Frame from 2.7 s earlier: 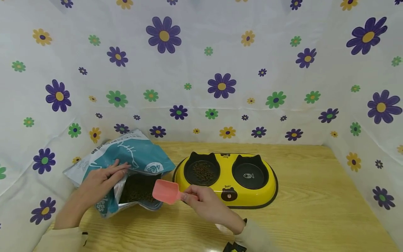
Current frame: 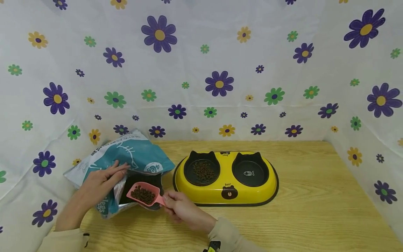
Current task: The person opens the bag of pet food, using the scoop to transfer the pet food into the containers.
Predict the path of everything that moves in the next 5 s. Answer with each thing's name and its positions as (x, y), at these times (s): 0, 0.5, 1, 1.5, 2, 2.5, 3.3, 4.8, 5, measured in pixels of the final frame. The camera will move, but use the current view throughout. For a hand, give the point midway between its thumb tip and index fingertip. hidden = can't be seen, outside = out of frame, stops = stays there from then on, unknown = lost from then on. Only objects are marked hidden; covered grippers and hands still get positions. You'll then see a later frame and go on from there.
pink plastic scoop: (146, 195) (166, 191) (188, 179) (209, 168) (213, 166) (214, 166) (211, 165) (195, 178) (183, 188)
right hand: (159, 195) (179, 192) (197, 182) (212, 174) (215, 172) (213, 172) (210, 174) (202, 185) (192, 192)

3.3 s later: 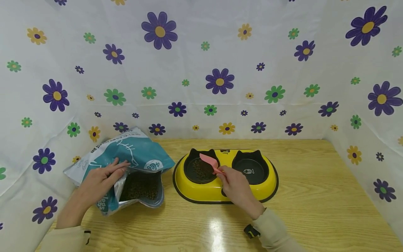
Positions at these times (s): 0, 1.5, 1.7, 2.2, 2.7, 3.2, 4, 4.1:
pink plastic scoop: (211, 163) (195, 175) (183, 185) (161, 192) (151, 183) (153, 181) (153, 191) (151, 192)
right hand: (209, 171) (202, 182) (192, 189) (167, 195) (159, 189) (158, 188) (155, 192) (155, 192)

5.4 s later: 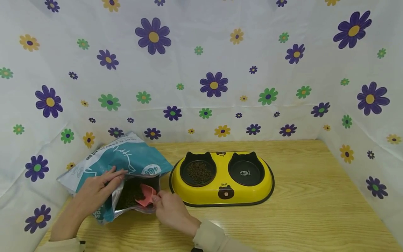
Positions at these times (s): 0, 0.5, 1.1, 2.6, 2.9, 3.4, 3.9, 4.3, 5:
pink plastic scoop: (147, 196) (147, 192) (144, 195) (205, 168) (211, 166) (209, 166) (202, 171) (204, 167) (195, 176)
right hand: (152, 196) (154, 195) (154, 197) (206, 176) (210, 174) (208, 174) (201, 179) (204, 176) (198, 180)

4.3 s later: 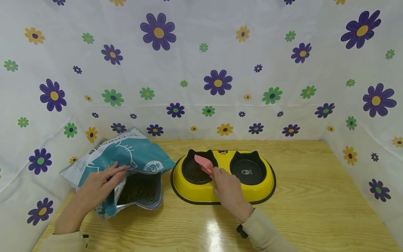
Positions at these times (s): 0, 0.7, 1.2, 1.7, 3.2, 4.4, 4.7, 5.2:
pink plastic scoop: (205, 165) (196, 173) (167, 194) (155, 195) (147, 191) (149, 190) (147, 190) (149, 195)
right hand: (206, 173) (200, 177) (179, 195) (160, 198) (149, 198) (155, 196) (155, 197) (158, 200)

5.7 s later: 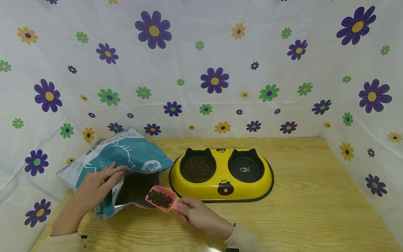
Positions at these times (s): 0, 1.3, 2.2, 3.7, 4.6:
pink plastic scoop: (163, 200) (210, 166) (209, 162) (188, 180) (159, 192)
right hand: (173, 203) (210, 172) (206, 167) (197, 184) (169, 194)

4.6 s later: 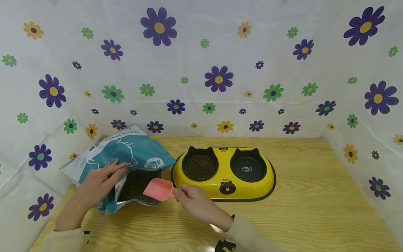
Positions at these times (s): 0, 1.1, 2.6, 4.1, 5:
pink plastic scoop: (161, 190) (154, 186) (154, 194) (215, 159) (208, 159)
right hand: (171, 192) (155, 191) (166, 196) (213, 167) (208, 167)

